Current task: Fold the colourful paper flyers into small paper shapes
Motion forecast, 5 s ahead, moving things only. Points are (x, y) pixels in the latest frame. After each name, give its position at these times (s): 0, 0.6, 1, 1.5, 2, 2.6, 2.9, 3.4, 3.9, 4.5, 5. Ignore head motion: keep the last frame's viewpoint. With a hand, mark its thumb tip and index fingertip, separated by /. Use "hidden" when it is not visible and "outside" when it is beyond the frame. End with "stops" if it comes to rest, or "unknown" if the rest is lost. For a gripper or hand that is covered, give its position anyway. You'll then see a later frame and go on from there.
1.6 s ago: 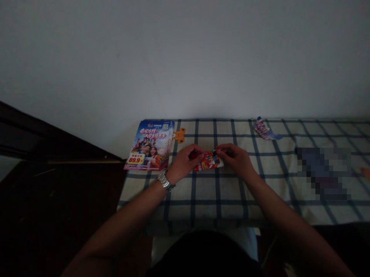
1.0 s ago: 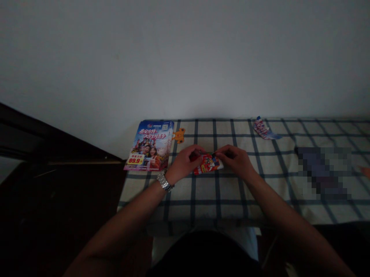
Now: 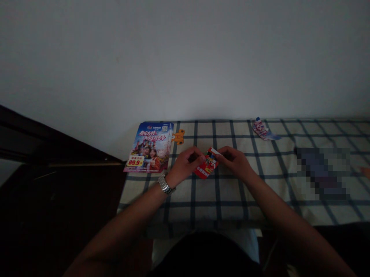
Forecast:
small red and white paper flyer: (206, 165) (209, 172) (207, 167) (207, 167) (208, 169) (208, 174) (209, 174) (209, 171) (209, 173) (211, 178) (211, 172)
right hand: (215, 156)/(215, 156) (213, 163)/(214, 163) (216, 156)/(214, 156) (218, 156)/(216, 158) (216, 156)/(214, 157) (215, 158)/(212, 161) (215, 158)/(213, 161) (215, 158)/(212, 162) (213, 161)/(210, 165) (212, 164)/(211, 170) (213, 162)/(210, 167)

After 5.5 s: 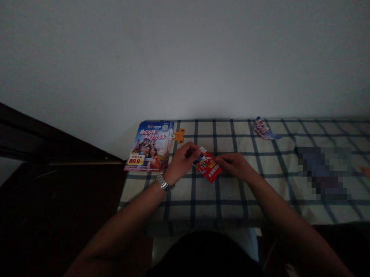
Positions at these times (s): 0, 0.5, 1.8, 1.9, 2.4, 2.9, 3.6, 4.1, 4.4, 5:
small red and white paper flyer: (209, 165) (205, 159) (211, 156) (212, 156) (210, 154) (208, 154) (210, 153) (206, 150) stops
left hand: (202, 151)/(199, 153) (197, 148)/(195, 151) (202, 158)/(207, 150) (204, 162)/(209, 152) (205, 164)/(209, 153) (204, 163)/(209, 153) (204, 156)/(204, 154) (192, 147)/(193, 145) (188, 147)/(195, 143) (196, 154)/(203, 150)
right hand: (215, 160)/(213, 166) (217, 158)/(214, 164) (222, 152)/(219, 149) (221, 152)/(218, 149) (219, 156)/(215, 152) (215, 162)/(211, 155) (218, 158)/(219, 147) (217, 157)/(217, 149) (218, 158)/(212, 152) (217, 158)/(212, 154)

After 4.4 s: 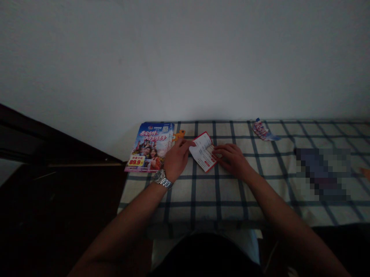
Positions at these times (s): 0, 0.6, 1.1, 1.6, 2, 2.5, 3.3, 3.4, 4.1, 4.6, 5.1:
left hand: (188, 149)/(195, 145) (196, 155)/(203, 151) (203, 162)/(208, 155) (204, 170)/(208, 155) (206, 167)/(208, 154) (206, 168)/(207, 162) (210, 174)/(213, 167) (211, 175)/(214, 168) (211, 175)/(215, 165) (213, 177)/(218, 164) (210, 174)/(214, 162)
right hand: (218, 159)/(212, 153) (217, 159)/(212, 155) (217, 159)/(213, 155) (218, 161)/(213, 159) (217, 166)/(211, 162) (223, 162)/(217, 160) (222, 156)/(222, 156) (221, 154)/(221, 154) (218, 153)/(218, 150) (218, 153)/(218, 151) (217, 161)/(211, 155)

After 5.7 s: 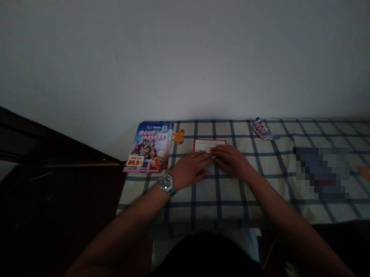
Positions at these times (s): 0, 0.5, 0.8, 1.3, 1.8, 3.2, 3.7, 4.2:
right hand: (216, 161)/(211, 153) (216, 160)/(211, 154) (216, 160)/(210, 154) (217, 160)/(210, 155) (217, 160)/(210, 155) (218, 161)/(210, 155) (218, 160)/(211, 156) (219, 165)/(216, 166)

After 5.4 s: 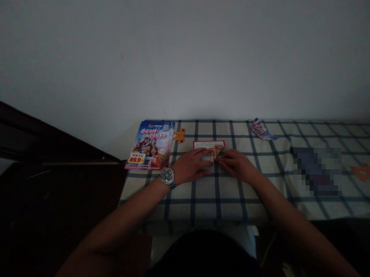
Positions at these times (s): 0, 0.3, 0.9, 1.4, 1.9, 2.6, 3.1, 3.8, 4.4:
right hand: (221, 164)/(215, 163) (221, 163)/(217, 162) (222, 160)/(218, 160) (222, 159)/(218, 158) (224, 156)/(222, 157) (227, 152)/(224, 151) (227, 152)/(224, 152) (219, 161)/(213, 156) (218, 162)/(212, 155)

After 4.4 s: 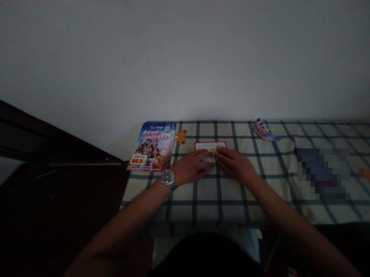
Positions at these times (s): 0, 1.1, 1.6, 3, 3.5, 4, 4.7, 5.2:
left hand: (210, 173)/(214, 166) (206, 165)/(209, 162) (207, 160)/(208, 152) (208, 156)/(207, 150) (207, 156)/(207, 152) (202, 165)/(207, 161) (205, 172)/(215, 161) (209, 176)/(215, 158)
right hand: (220, 163)/(214, 156) (218, 168)/(212, 163) (217, 171)/(210, 166) (216, 174)/(209, 167) (215, 173)/(207, 167) (216, 173)/(208, 167) (218, 166)/(213, 155) (218, 165)/(213, 155)

